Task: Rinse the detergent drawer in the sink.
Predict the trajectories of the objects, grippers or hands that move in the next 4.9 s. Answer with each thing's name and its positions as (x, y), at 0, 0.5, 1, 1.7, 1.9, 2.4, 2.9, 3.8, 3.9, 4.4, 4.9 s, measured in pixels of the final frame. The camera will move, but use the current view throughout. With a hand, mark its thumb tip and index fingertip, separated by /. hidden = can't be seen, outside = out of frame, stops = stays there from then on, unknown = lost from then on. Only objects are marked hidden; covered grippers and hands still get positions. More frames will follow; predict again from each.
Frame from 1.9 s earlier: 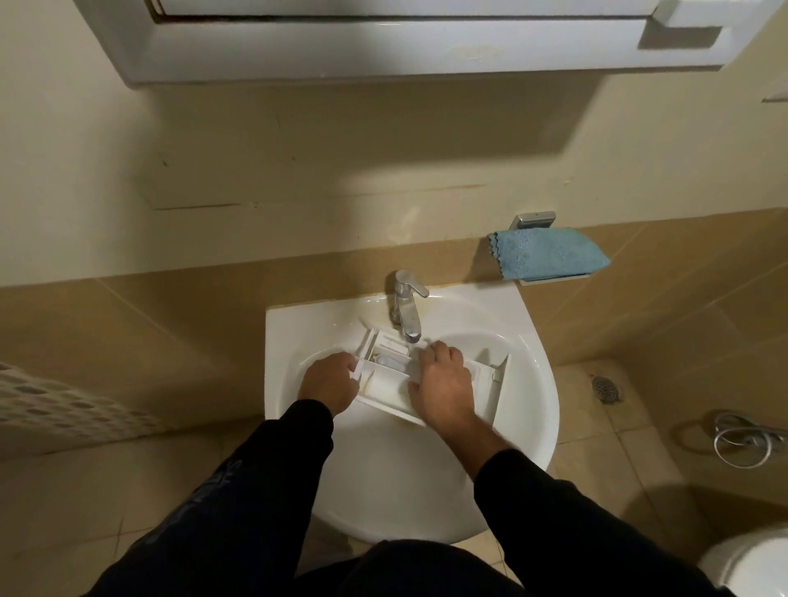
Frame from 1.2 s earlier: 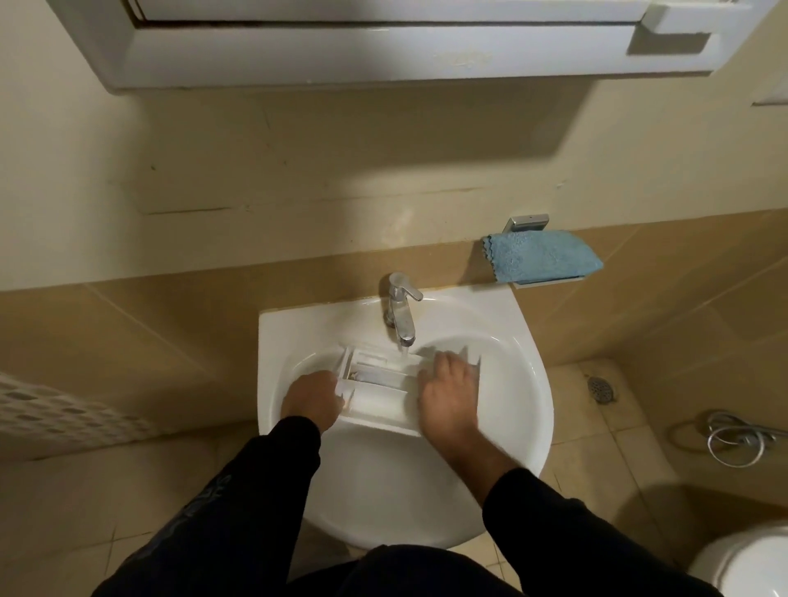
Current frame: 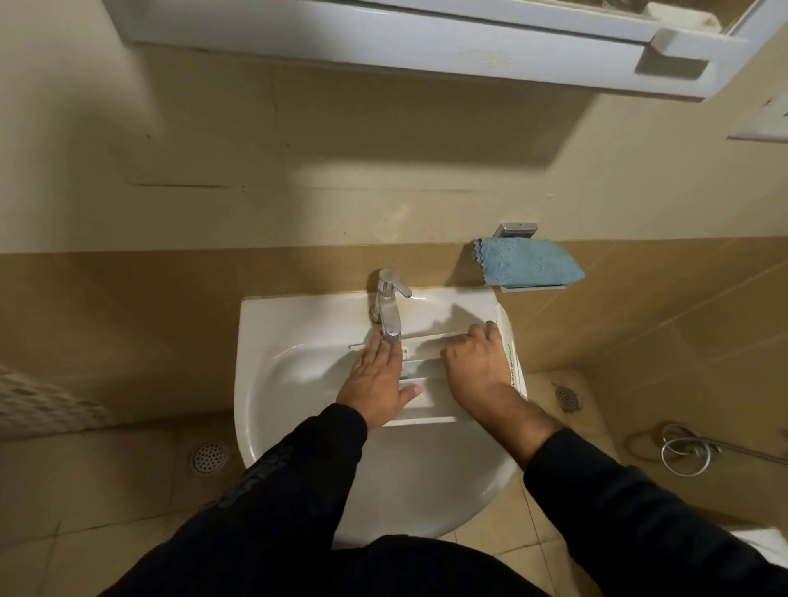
white plastic detergent drawer: (433, 378) (434, 385) (390, 383) (367, 386) (353, 384) (360, 384) (371, 399) (393, 441) (398, 444) (391, 439) (404, 431)
left hand: (417, 380)/(394, 332) (396, 382)/(374, 331) (350, 384)/(363, 329) (336, 377)/(346, 326) (328, 376)/(338, 324) (332, 371)/(342, 321) (342, 408)/(347, 357) (394, 420)/(374, 388) (399, 413)/(381, 384) (394, 415)/(369, 380) (406, 405)/(373, 375)
right hand: (458, 361)/(456, 356) (475, 372)/(460, 368) (410, 392)/(403, 363) (373, 376)/(402, 346) (365, 396)/(368, 357) (366, 392)/(361, 356) (400, 390)/(399, 346) (400, 395)/(378, 352) (395, 401)/(379, 355) (389, 403)/(380, 354) (406, 396)/(407, 388)

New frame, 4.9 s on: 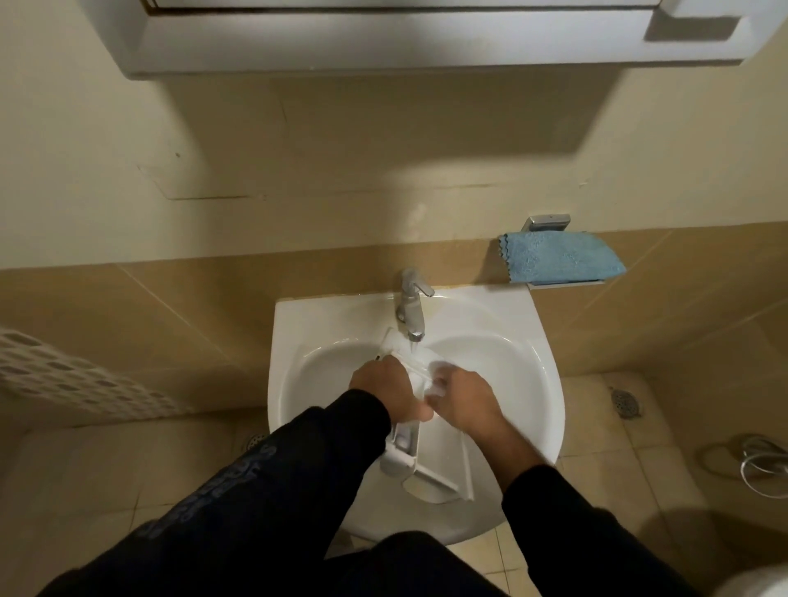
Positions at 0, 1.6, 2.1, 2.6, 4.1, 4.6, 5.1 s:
white plastic detergent drawer: (427, 431) (456, 401) (449, 396) (454, 406) (467, 383) (468, 406) (469, 418)
left hand: (427, 405)/(396, 373) (458, 351)/(447, 349) (433, 348)/(449, 359) (440, 361)/(439, 376) (425, 380)/(398, 343) (423, 374)/(417, 339) (417, 378)/(420, 345)

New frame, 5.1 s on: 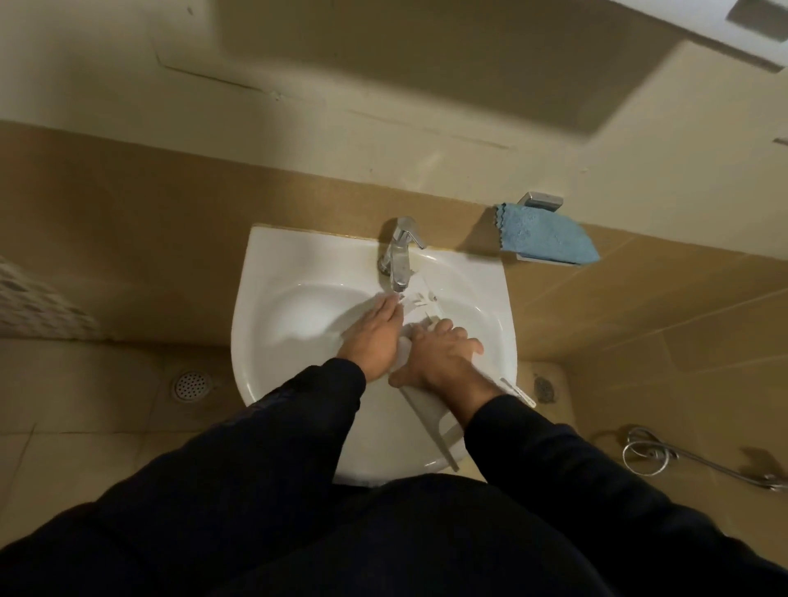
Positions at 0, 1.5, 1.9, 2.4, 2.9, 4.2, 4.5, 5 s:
white plastic detergent drawer: (436, 372) (439, 348) (414, 353) (407, 335) (413, 346) (397, 344) (396, 331) (396, 316)
left hand: (392, 327)/(399, 298) (354, 344)/(376, 313) (390, 312)/(389, 313) (384, 302)/(382, 310) (369, 301)/(372, 310) (373, 282)/(365, 305) (367, 291)/(361, 310) (360, 286)/(359, 305)
right hand: (388, 383)/(421, 333) (424, 329)/(429, 347) (383, 327)/(416, 328) (374, 312)/(393, 321) (415, 334)/(437, 321) (394, 297)/(415, 297) (391, 291)/(410, 301) (404, 293)/(414, 298)

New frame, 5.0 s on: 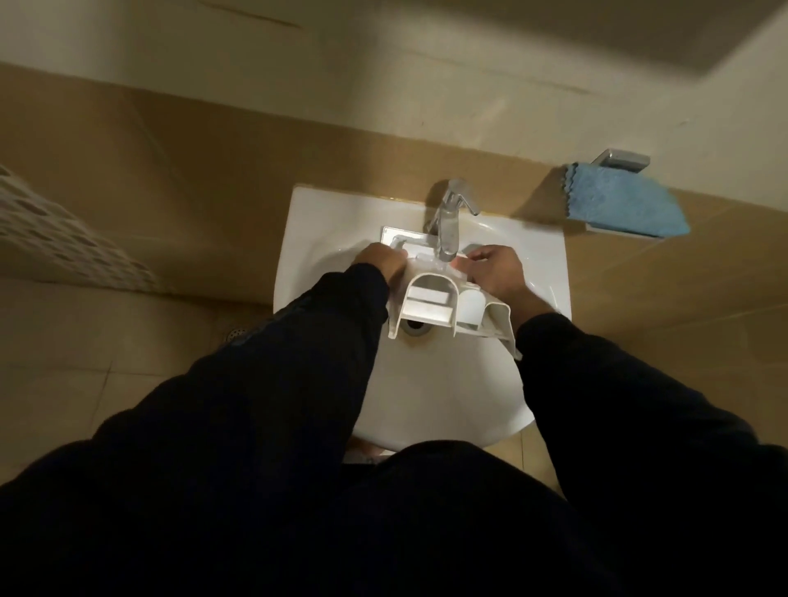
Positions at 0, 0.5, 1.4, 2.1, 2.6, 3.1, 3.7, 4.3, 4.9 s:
white plastic detergent drawer: (441, 287) (447, 290) (442, 338) (456, 326) (437, 308) (437, 306) (443, 291) (427, 287) (424, 294)
left hand: (404, 254)/(402, 274) (423, 245)/(414, 273) (433, 290)/(436, 299) (440, 317)/(442, 280) (414, 291)/(446, 267) (409, 273)/(430, 245) (412, 251)/(421, 239) (388, 249)/(401, 225) (388, 289)/(402, 235)
right hand: (451, 262)/(462, 268) (453, 261)/(462, 269) (483, 304)/(495, 294) (508, 334)/(515, 342) (488, 326)/(524, 318) (474, 308)/(518, 315) (425, 278)/(447, 260) (438, 284)/(457, 265) (443, 299)/(463, 286)

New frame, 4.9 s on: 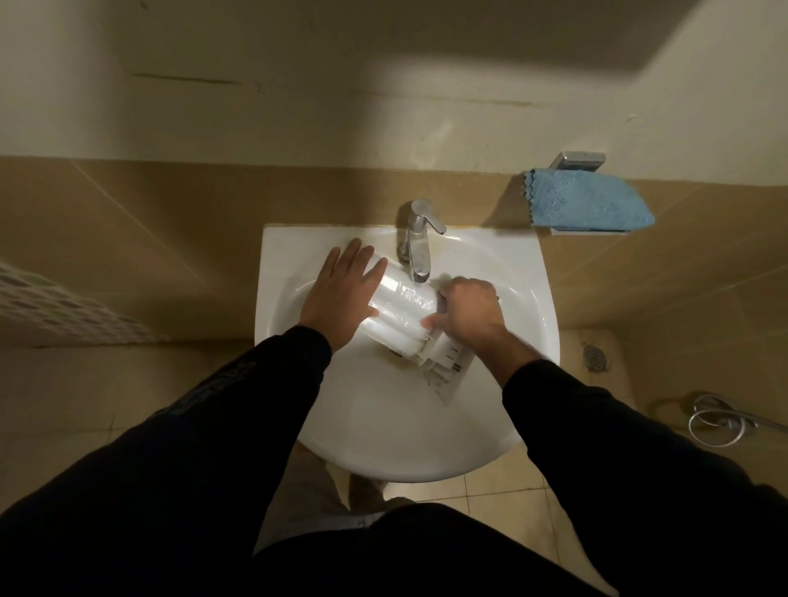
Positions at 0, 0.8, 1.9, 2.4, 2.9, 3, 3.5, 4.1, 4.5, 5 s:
white plastic detergent drawer: (404, 318) (394, 305) (435, 346) (443, 351) (445, 360) (445, 362) (448, 360) (422, 329) (404, 331) (407, 330)
left hand: (369, 316)/(375, 261) (381, 284)/(391, 249) (438, 343)/(416, 292) (433, 366)/(445, 303) (436, 367)/(409, 287) (437, 368)/(413, 289) (437, 345)/(401, 284) (400, 340)/(381, 282) (385, 316)/(369, 284) (377, 314)/(370, 282)
right hand: (423, 319)/(442, 304) (419, 309)/(435, 296) (435, 333)/(458, 306) (442, 340)/(467, 309) (443, 351)/(470, 316) (443, 353)/(473, 320) (455, 354)/(483, 343) (427, 326)/(440, 280) (403, 342)/(398, 305) (415, 334)/(409, 304)

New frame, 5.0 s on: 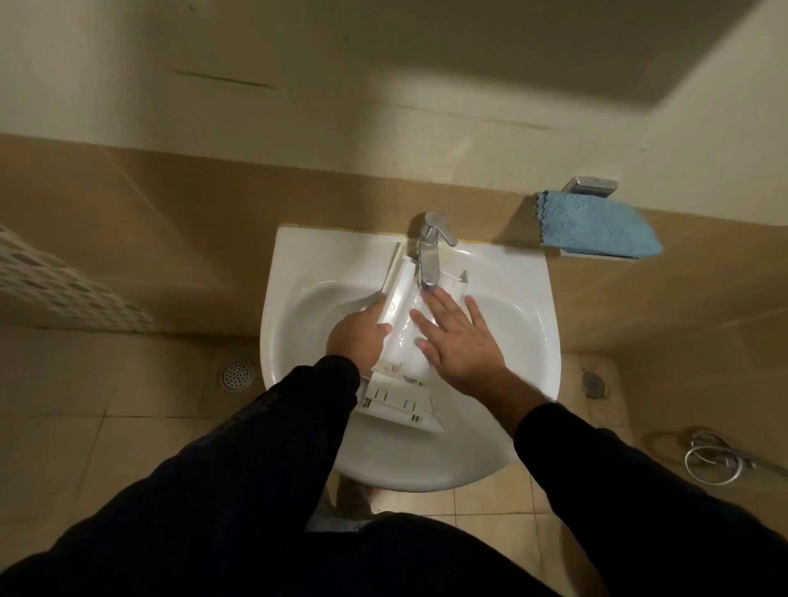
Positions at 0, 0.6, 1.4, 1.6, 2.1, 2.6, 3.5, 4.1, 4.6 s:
white plastic detergent drawer: (411, 338) (413, 339) (407, 353) (404, 368) (422, 344) (426, 321) (432, 317) (427, 323) (438, 339)
left hand: (383, 319)/(379, 288) (402, 296)/(391, 277) (404, 300)/(405, 290) (412, 294)/(424, 285) (402, 318)/(414, 294) (384, 324)/(394, 314) (410, 336)/(408, 296) (406, 339)/(388, 326) (391, 332)/(407, 314)
right hand: (420, 342)/(416, 312) (419, 293)/(459, 305) (410, 331)/(429, 333) (407, 343)/(419, 347) (434, 329)/(453, 336) (434, 320)/(452, 291) (416, 348)/(416, 311) (447, 300)/(493, 255) (460, 322)/(507, 293)

